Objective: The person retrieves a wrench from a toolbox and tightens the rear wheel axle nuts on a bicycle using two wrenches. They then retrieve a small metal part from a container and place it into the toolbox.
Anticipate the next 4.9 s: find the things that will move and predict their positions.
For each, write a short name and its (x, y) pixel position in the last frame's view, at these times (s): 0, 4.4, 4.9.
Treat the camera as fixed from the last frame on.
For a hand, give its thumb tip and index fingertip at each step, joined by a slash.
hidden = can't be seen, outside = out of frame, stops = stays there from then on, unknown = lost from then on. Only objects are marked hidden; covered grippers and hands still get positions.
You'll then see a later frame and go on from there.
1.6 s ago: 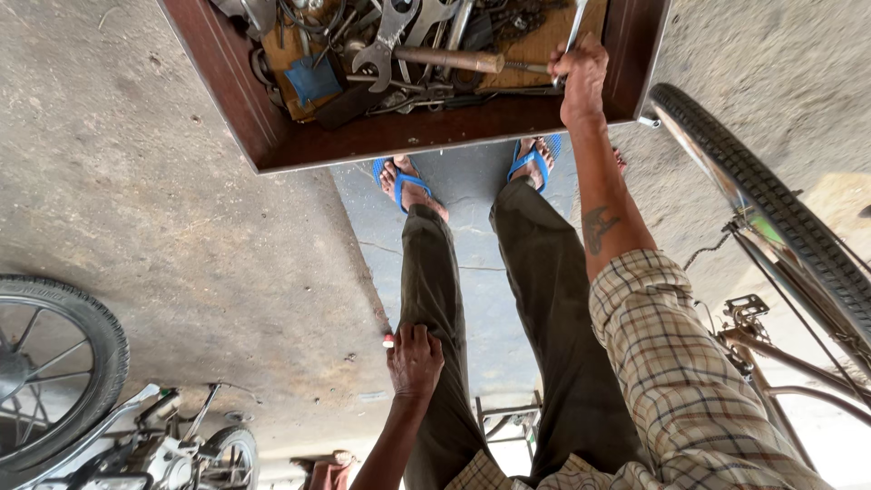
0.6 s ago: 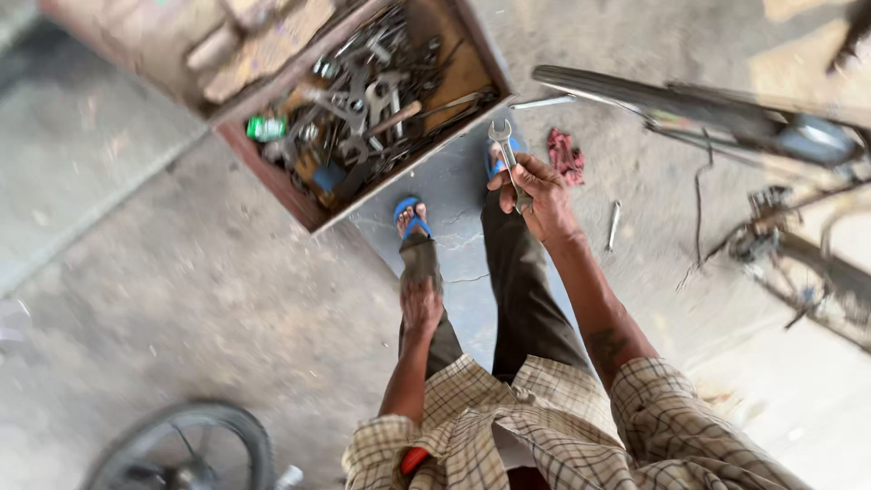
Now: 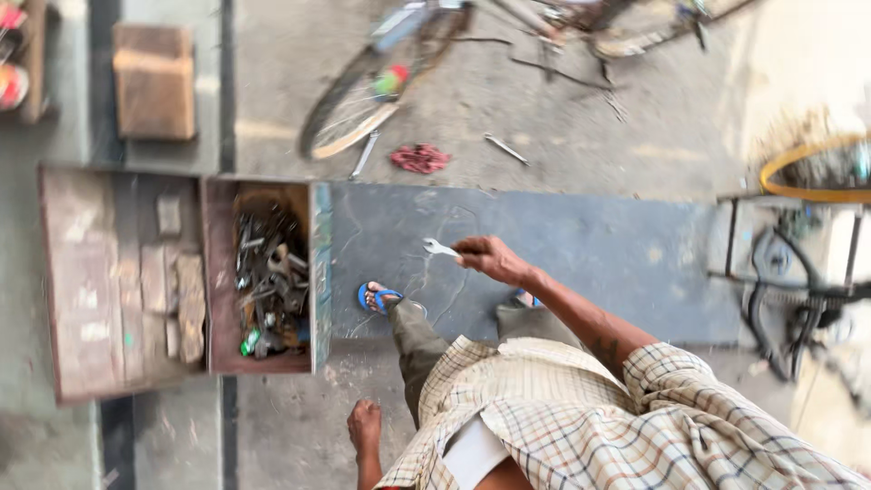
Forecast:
right hand: (458, 259)/(453, 252) (740, 28)/(733, 23) (736, 12)/(728, 14)

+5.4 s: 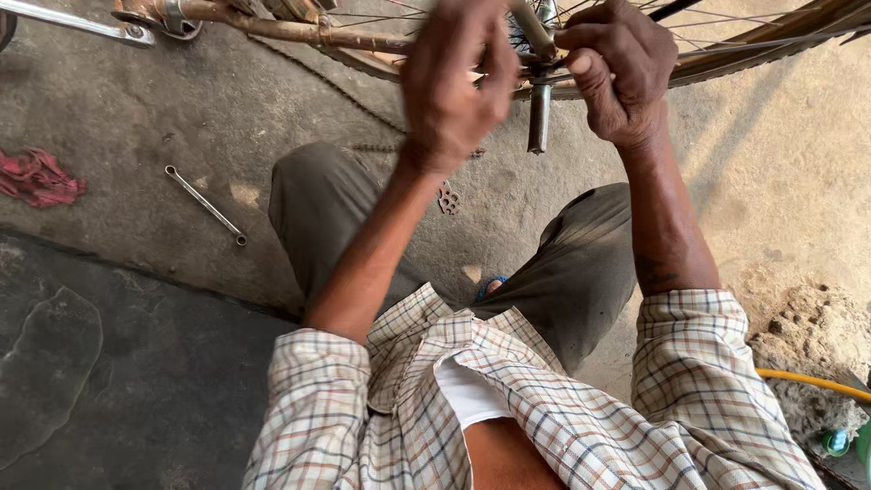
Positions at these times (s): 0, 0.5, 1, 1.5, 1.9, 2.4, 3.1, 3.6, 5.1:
silver open-ended wrench: (558, 78) (561, 87) (539, 82) (522, 79) (510, 76) (434, 128) (446, 178) (556, 160) (623, 82)
right hand: (583, 62)/(566, 43) (593, 87)/(569, 66) (560, 126)/(556, 68) (451, 167)/(430, 119) (624, 84)/(618, 70) (555, 115)/(525, 123) (542, 104)/(527, 104) (547, 186)/(561, 185) (645, 95)/(630, 86)

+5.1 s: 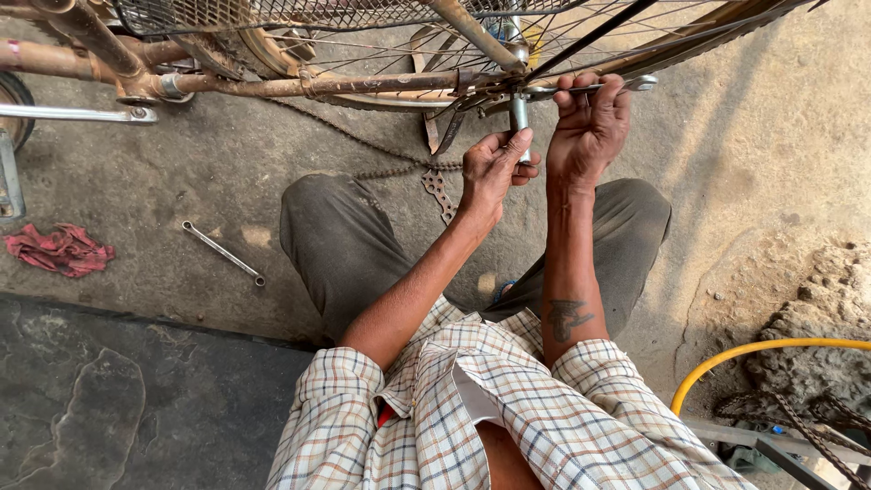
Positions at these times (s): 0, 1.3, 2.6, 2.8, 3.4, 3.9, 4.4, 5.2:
silver open-ended wrench: (588, 87) (485, 108) (479, 106) (500, 99) (609, 63) (627, 94) (589, 87) (553, 112)
cylindrical metal axle peg: (520, 129) (515, 134) (513, 133) (513, 133) (512, 135) (512, 119) (513, 110) (516, 111)
left hand: (524, 135)/(525, 141) (503, 133)/(523, 122) (490, 144)/(514, 134) (499, 156)/(509, 141) (521, 128)/(524, 137) (538, 112)/(526, 133) stops
right hand: (612, 96)/(596, 89) (427, 126)/(436, 127) (422, 122)/(436, 118) (437, 121)/(450, 104) (682, 55)/(667, 48) (678, 92)/(670, 89) (649, 91)/(639, 81) (575, 120)/(569, 117)

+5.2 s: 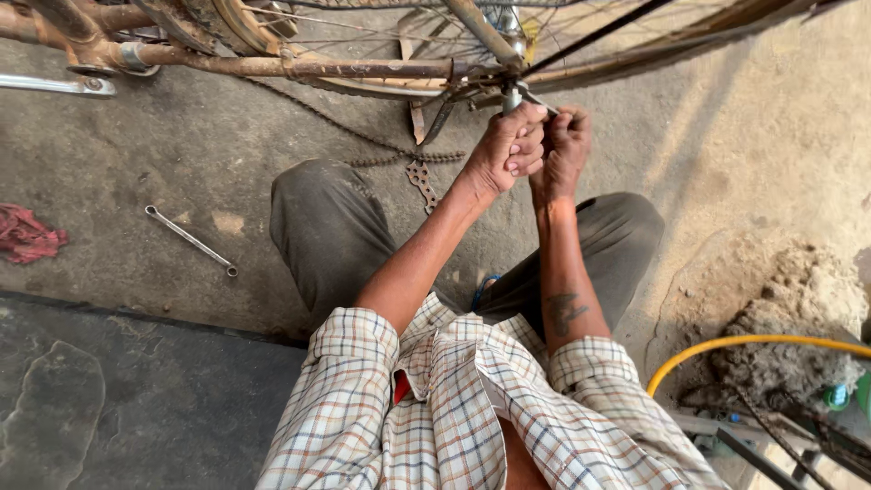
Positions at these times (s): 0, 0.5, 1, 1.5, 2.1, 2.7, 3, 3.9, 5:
silver open-ended wrench: (543, 105) (571, 82) (539, 105) (547, 93) (546, 93) (607, 81) (561, 115) (463, 187) (463, 187)
cylindrical metal axle peg: (510, 103) (506, 103) (502, 105) (509, 116) (509, 118) (523, 113) (519, 118) (517, 114) (503, 137)
left hand: (535, 108)/(517, 130) (532, 101)/(517, 123) (535, 104)/(521, 125) (503, 101)/(525, 119) (501, 113)/(525, 120) (521, 121)/(514, 126) (515, 118)/(517, 126) (381, 118)/(376, 103) (240, 48)/(127, 1)
right hand: (564, 115)/(559, 111) (611, 78)/(609, 78) (571, 101)/(566, 99) (580, 105)/(577, 101) (578, 103)/(575, 99) (639, 99)/(639, 101) (549, 124)/(528, 124) (518, 134)/(507, 128) (498, 152)/(513, 140)

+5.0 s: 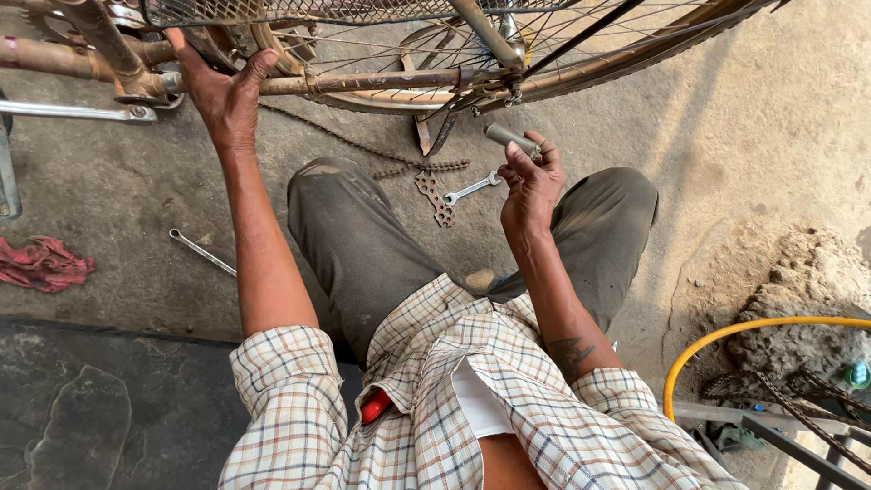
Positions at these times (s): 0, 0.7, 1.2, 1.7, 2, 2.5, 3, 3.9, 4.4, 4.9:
cylindrical metal axle peg: (510, 139) (451, 145) stops
rusty flat multi-hole spanner: (434, 199) (434, 199) (434, 199) (431, 193) (422, 199) (414, 202) (608, 72) (638, 38) (629, 26) (575, 54)
rusty brown bicycle with mesh guard: (388, 61) (381, 58) (391, 67) (401, 75) (390, 73) (366, 52) (373, 39) (338, 84) (355, 48) (407, 12)
left hand: (269, 66)/(169, 31) (286, 53)/(195, 21) unknown
right hand: (511, 145)/(523, 134) (789, 18)/outside (560, 125)/(565, 127) (438, 221)/(443, 206) (437, 222)/(443, 207) (433, 204)/(432, 200) (614, 89)/(618, 85) (610, 53)/(616, 48) (612, 42)/(615, 33) (567, 63)/(573, 58)

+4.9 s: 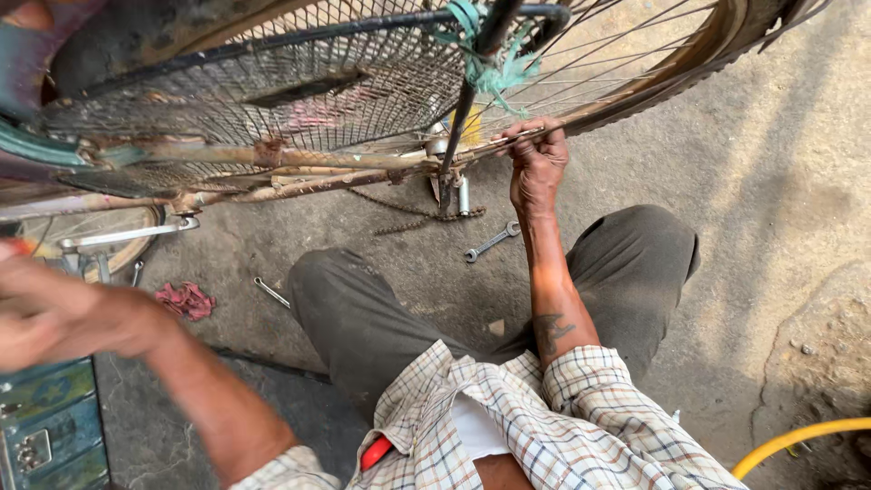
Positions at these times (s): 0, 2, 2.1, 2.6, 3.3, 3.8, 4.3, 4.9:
rusty flat multi-hole spanner: (501, 143) (494, 152) (508, 145) (484, 157) (521, 138) (516, 137) (467, 158) (518, 140)
rusty brown bicycle with mesh guard: (340, 129) (314, 147) (310, 145) (314, 144) (325, 136) (331, 135) (346, 124) (338, 132)
left hand: (117, 232)/(57, 229) outside outside outside (6, 184)/(26, 174) (1, 185)/(14, 168) (21, 144)/(29, 118) (36, 148)/(19, 132)
right hand: (520, 138)/(529, 131) (511, 144)/(515, 138) (521, 140)/(525, 130) (503, 150)/(508, 147) (539, 132)/(542, 120) (530, 134)/(531, 128) (481, 156)/(484, 152) (542, 134)/(546, 129)

